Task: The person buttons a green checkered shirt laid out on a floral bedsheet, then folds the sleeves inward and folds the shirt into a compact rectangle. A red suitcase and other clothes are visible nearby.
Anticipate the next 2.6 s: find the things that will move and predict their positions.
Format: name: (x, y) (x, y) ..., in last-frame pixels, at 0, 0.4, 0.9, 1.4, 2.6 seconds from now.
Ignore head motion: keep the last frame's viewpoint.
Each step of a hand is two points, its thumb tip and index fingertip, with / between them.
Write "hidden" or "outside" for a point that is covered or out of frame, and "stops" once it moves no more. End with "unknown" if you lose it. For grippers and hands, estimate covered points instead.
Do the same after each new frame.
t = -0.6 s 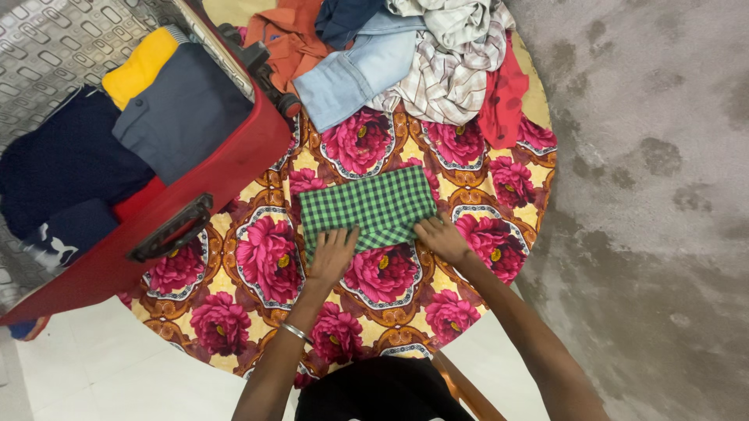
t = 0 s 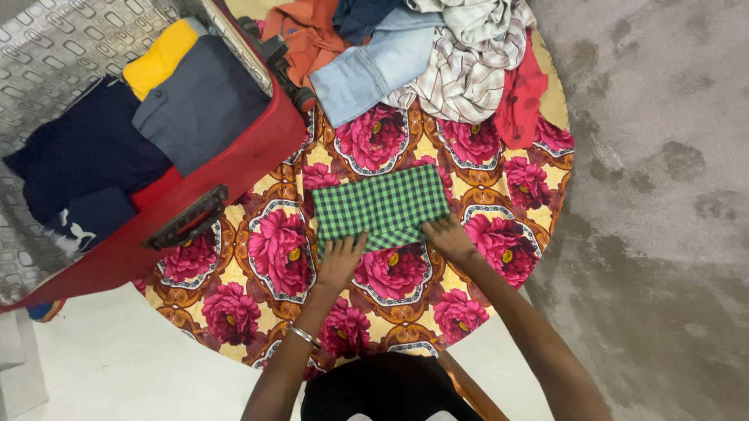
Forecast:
left hand: (351, 257)/(363, 232) (378, 240)/(367, 220) (377, 242)/(361, 212) (372, 226)/(361, 195) (343, 218)/(317, 218)
right hand: (431, 237)/(426, 226) (381, 232)/(385, 220) (382, 229)/(389, 201) (377, 224)/(375, 195) (415, 194)/(437, 178)

